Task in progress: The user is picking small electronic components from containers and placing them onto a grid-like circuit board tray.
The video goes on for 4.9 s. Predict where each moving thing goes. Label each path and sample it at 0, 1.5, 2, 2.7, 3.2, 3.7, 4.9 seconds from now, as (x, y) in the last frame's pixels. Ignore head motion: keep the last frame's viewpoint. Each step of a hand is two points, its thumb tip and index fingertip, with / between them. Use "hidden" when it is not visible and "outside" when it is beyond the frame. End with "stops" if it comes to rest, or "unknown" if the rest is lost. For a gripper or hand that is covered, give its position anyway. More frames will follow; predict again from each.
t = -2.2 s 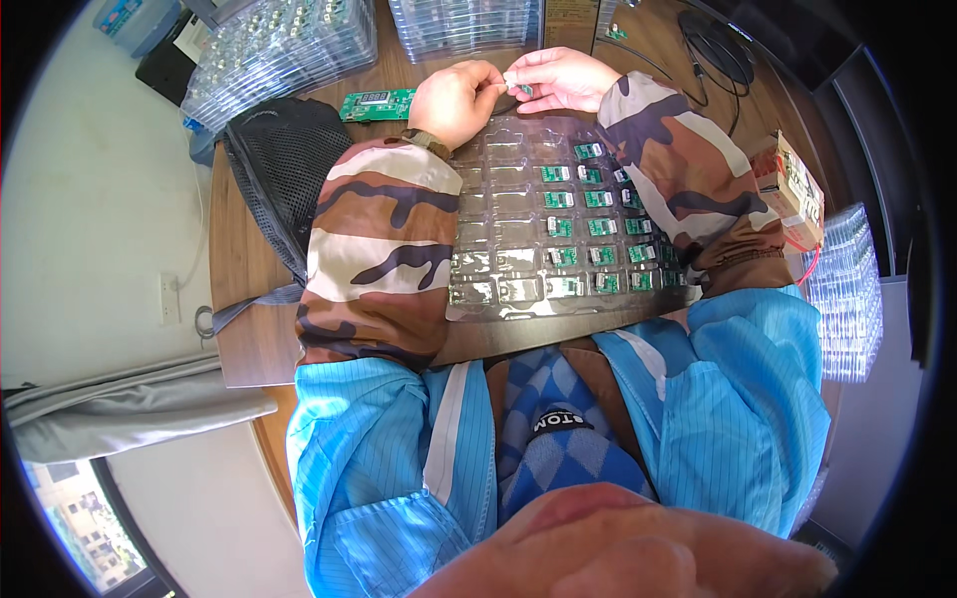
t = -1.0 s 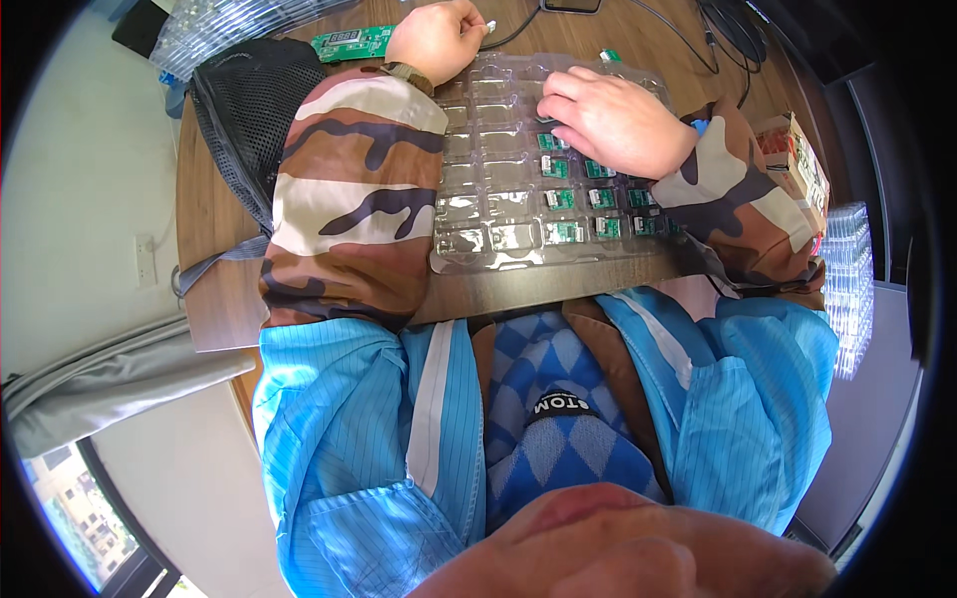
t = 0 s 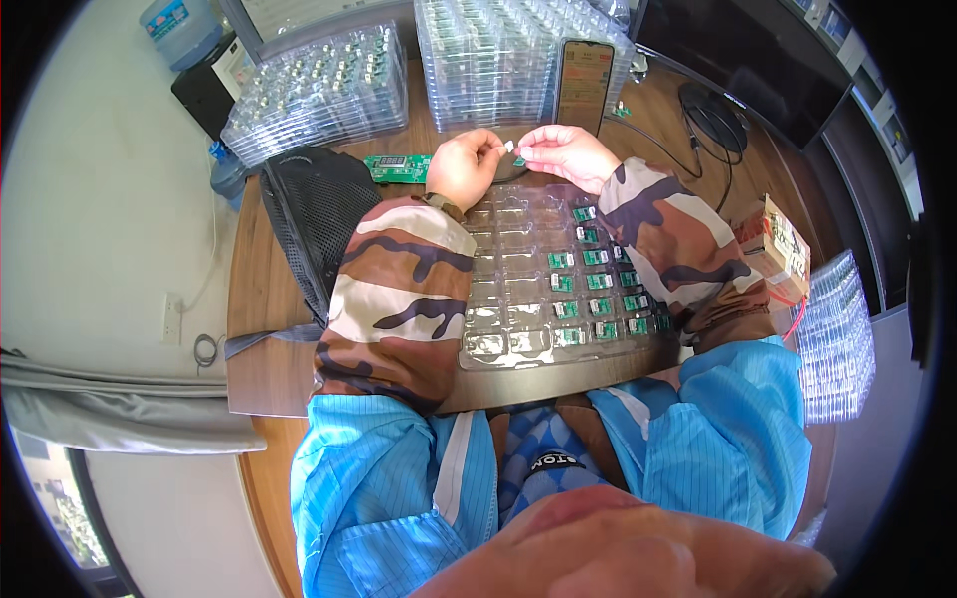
right hand: (526, 147)/(519, 144) (519, 141)/(514, 145) (584, 147)/(571, 147) (767, 351)/(769, 326) (760, 350)/(759, 339) (756, 358)/(756, 341) (763, 331)/(771, 311)

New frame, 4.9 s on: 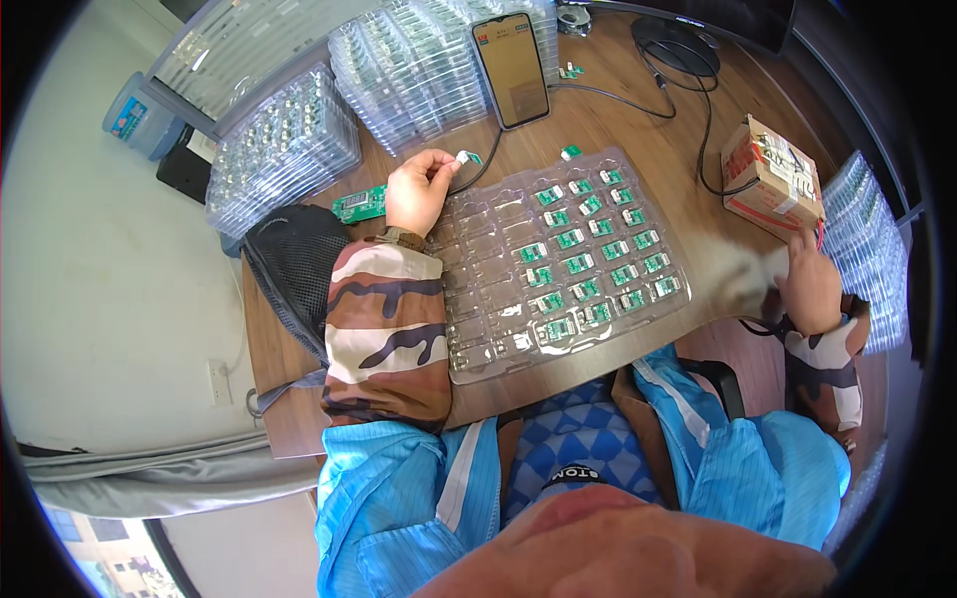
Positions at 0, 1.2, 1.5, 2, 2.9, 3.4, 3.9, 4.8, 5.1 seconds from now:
small green circuit board: (473, 158) (478, 164) (477, 163) (475, 161) (448, 169) (439, 180) (448, 171) (480, 153) (480, 162)
white test cable connector: (461, 157) (467, 161) (466, 161) (465, 159) (443, 161) (433, 173) (441, 165) (469, 152) (470, 161)
right hand: (786, 270)/(791, 245) (537, 89)/(547, 69) (569, 138)/(566, 131) (566, 149)/(568, 144) (870, 165)/(870, 155) (882, 211)/(884, 206) (876, 208)/(878, 206) (806, 63)/(799, 52) (570, 152)/(569, 146)

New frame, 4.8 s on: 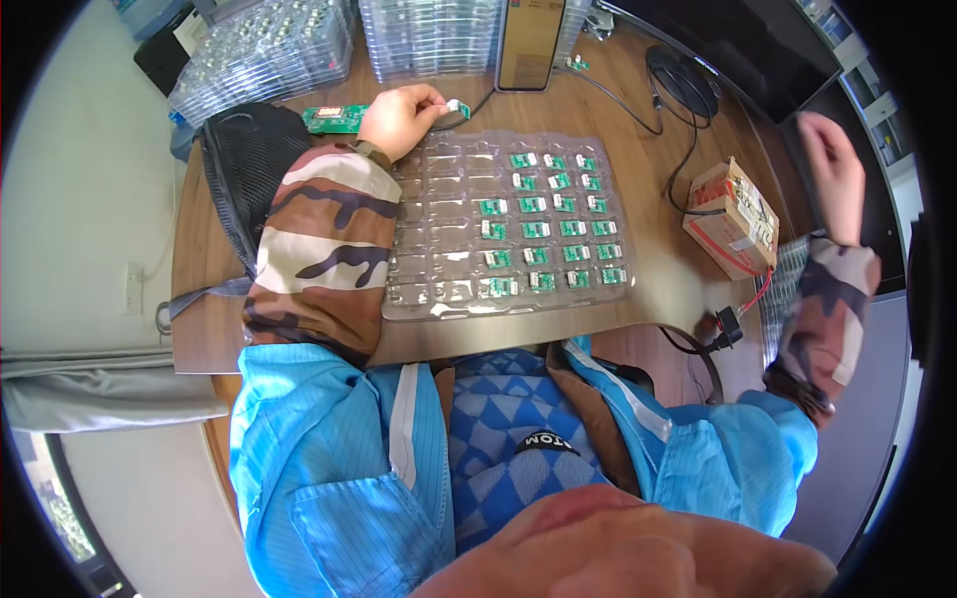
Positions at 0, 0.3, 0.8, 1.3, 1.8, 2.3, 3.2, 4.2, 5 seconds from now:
right hand: (806, 129)/(802, 120) (558, 125)/(559, 120) (562, 134)/(557, 142) unknown

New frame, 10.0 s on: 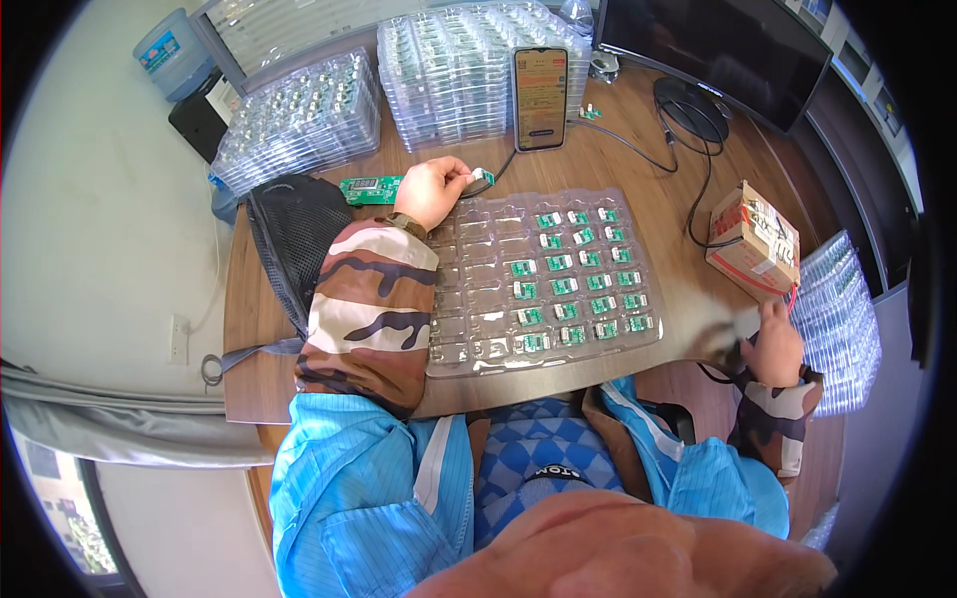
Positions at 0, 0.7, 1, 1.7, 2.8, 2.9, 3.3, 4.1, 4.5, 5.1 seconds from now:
small green circuit board: (486, 176) (492, 177) (524, 150) (564, 178) stops
small green circuit board: (523, 268) (523, 268) (523, 268) (523, 268) (524, 267) (524, 267) (514, 207) (498, 149) (485, 156) (485, 157)
right hand: (756, 337)/(765, 316) (482, 164)/(480, 172) (509, 145)/(510, 149) (570, 179)/(559, 176) (531, 272)/(536, 266) (532, 273)/(534, 267) (520, 208)/(514, 210) (501, 152)/(495, 146) (490, 162)/(486, 153) (488, 162)/(488, 155)

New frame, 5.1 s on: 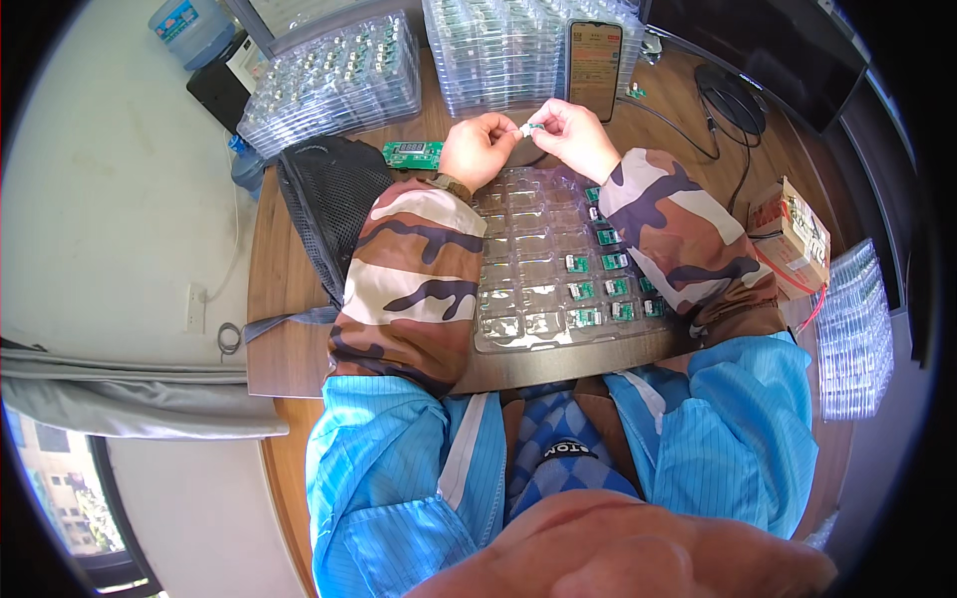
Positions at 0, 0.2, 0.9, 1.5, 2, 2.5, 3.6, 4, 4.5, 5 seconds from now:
small green circuit board: (532, 129) (531, 132) (533, 146) (516, 143) (523, 145) (525, 145) (525, 147) (512, 145) (520, 148) (524, 158)
right hand: (531, 134)/(532, 127) (529, 136)/(530, 130) (744, 279)/(745, 265) (774, 340)/(776, 325) (775, 337)/(773, 329) (774, 343)/(775, 327) (777, 338)/(777, 328) (772, 333)/(771, 325) (710, 206)/(723, 188) (598, 98)/(611, 77)

